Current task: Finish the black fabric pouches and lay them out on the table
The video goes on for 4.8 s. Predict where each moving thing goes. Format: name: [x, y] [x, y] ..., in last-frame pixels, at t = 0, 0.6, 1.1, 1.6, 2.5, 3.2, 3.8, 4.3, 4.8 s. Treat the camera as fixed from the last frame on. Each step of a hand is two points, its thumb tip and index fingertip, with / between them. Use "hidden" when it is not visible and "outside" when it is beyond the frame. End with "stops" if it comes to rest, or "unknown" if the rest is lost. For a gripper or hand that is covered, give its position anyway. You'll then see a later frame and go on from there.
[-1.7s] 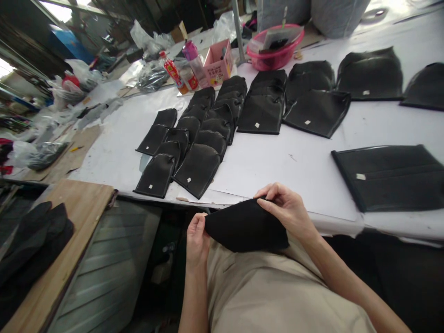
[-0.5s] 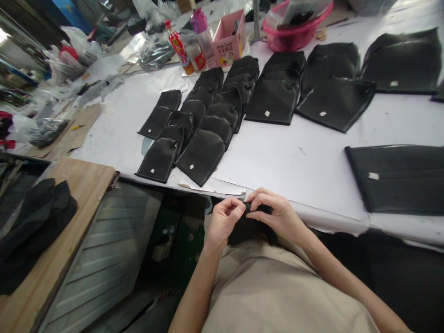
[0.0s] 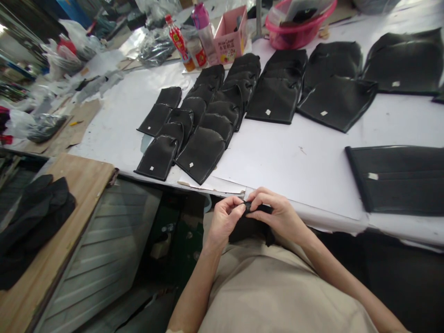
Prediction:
black fabric pouch: [248, 227] [252, 227] [254, 228] [256, 229] [254, 227] [254, 227] [244, 217] [234, 213] [235, 214]
left hand: [245, 205]/[242, 212] [250, 207]/[246, 214] [250, 207]/[246, 215] [252, 209]/[248, 216] [254, 213]/[249, 212] [254, 212]/[248, 212] [238, 202]/[232, 213] [212, 200]/[209, 211] [212, 201]/[208, 213]
right hand: [249, 213]/[254, 214] [253, 209]/[253, 199] [254, 209]/[252, 199] [256, 207]/[257, 205] [257, 207]/[259, 209] [258, 209]/[261, 210] [256, 210]/[257, 207] [261, 202]/[263, 205] [263, 198]/[264, 206]

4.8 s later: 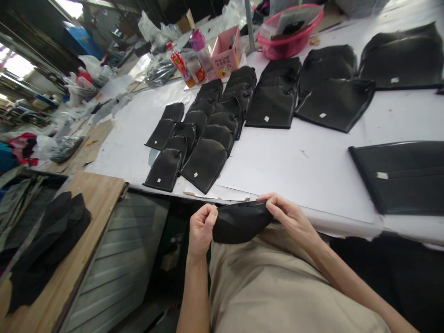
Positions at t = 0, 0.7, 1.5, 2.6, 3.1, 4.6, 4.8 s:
black fabric pouch: [239, 222] [241, 227] [239, 224] [240, 228] [238, 233] [245, 233] [245, 233]
left hand: [216, 210]/[213, 223] [222, 211]/[225, 212] [227, 210]/[218, 219] [247, 206]/[241, 218] [252, 212]/[245, 217] [251, 218]/[249, 222] [249, 217]/[248, 221]
right hand: [266, 205]/[268, 213] [258, 210]/[263, 215] [261, 212]/[268, 216] [253, 215]/[255, 221] [254, 220]/[253, 226] [256, 218]/[258, 212] [257, 214]/[256, 211]

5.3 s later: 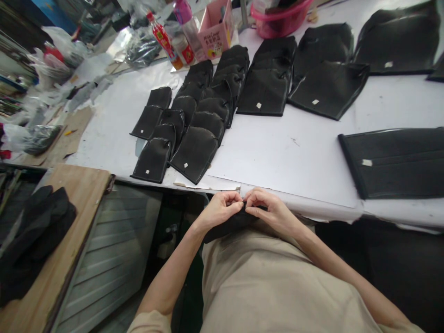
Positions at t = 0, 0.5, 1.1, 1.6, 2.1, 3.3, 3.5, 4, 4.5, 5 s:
left hand: [243, 204]/[241, 209] [246, 211]/[246, 210] [245, 208]/[242, 215] [242, 215]/[239, 218] [247, 219]/[242, 216] [251, 221]/[243, 219] [252, 222]/[244, 218] [247, 218]/[237, 217] [249, 218]/[238, 218] [247, 216]/[239, 214]
right hand: [247, 209]/[250, 211] [252, 202]/[253, 205] [253, 200]/[253, 203] [249, 206]/[250, 204] [250, 205]/[252, 208] [254, 214]/[256, 206] [255, 215]/[259, 209] [255, 215]/[261, 208] [253, 209]/[260, 211] [251, 206]/[252, 207]

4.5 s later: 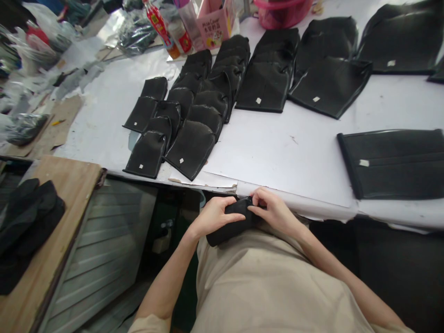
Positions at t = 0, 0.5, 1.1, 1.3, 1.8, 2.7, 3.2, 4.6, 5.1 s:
left hand: [244, 216]/[234, 216] [243, 214]/[235, 212] [237, 215]/[233, 210] [238, 212]/[237, 211] [239, 211]/[235, 214] [239, 208]/[235, 213] stops
right hand: [249, 207]/[257, 209] [247, 204]/[248, 205] [245, 210]/[245, 214] [249, 202]/[248, 205] [251, 197]/[253, 201] [245, 200]/[248, 206] [244, 210]/[252, 209] [248, 205]/[254, 210] [250, 200]/[254, 205]

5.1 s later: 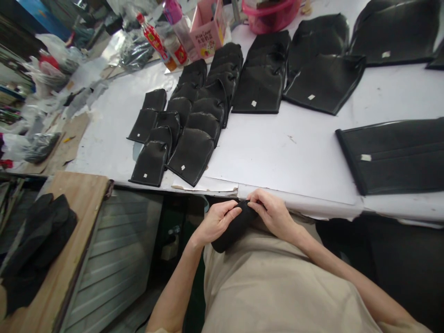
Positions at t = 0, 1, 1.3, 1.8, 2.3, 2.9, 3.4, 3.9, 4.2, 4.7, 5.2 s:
black fabric pouch: [234, 228] [225, 226] [222, 227] [221, 228] [221, 231] [224, 232] [221, 234] [222, 235] [221, 236] [223, 233] [220, 226]
left hand: [241, 209]/[236, 219] [222, 204]/[219, 215] [215, 204]/[211, 215] [215, 206]/[212, 216] [220, 209]/[218, 217] [223, 210]/[219, 220] [224, 207]/[221, 217] [227, 206]/[226, 208] [230, 211]/[232, 210] [227, 208]/[227, 212] [213, 206]/[212, 209]
right hand: [250, 202]/[255, 208] [240, 213]/[241, 205] [240, 213]/[240, 204] [234, 215]/[233, 207] [229, 215]/[229, 208] [230, 211]/[231, 211] [233, 211]/[233, 217] [237, 208]/[237, 215] [239, 210]/[237, 217] [240, 219]/[238, 208] [245, 220]/[244, 214]

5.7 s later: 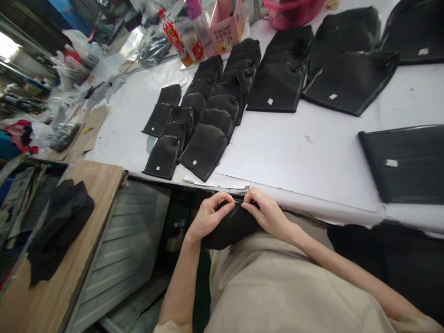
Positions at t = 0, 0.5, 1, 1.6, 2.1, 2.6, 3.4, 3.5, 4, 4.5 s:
black fabric pouch: [232, 227] [232, 228] [232, 229] [230, 216] [244, 214] [245, 220] [244, 215] [245, 214] [241, 224] [249, 209]
left hand: [233, 205]/[234, 205] [235, 206]/[237, 201] [236, 205]/[234, 207] [210, 199]/[208, 206] [210, 202]/[210, 212] [244, 199]/[236, 211] [208, 198]/[214, 202] [205, 197]/[214, 197] [198, 207]/[210, 203] [214, 209]/[221, 206]
right hand: [244, 203]/[247, 208] [241, 205]/[245, 209] [239, 205]/[244, 208] [261, 201]/[265, 204] [265, 185]/[271, 198] [250, 190]/[256, 200] [270, 179]/[269, 190] [268, 187]/[264, 196] [271, 194]/[265, 203] [285, 187]/[277, 192]

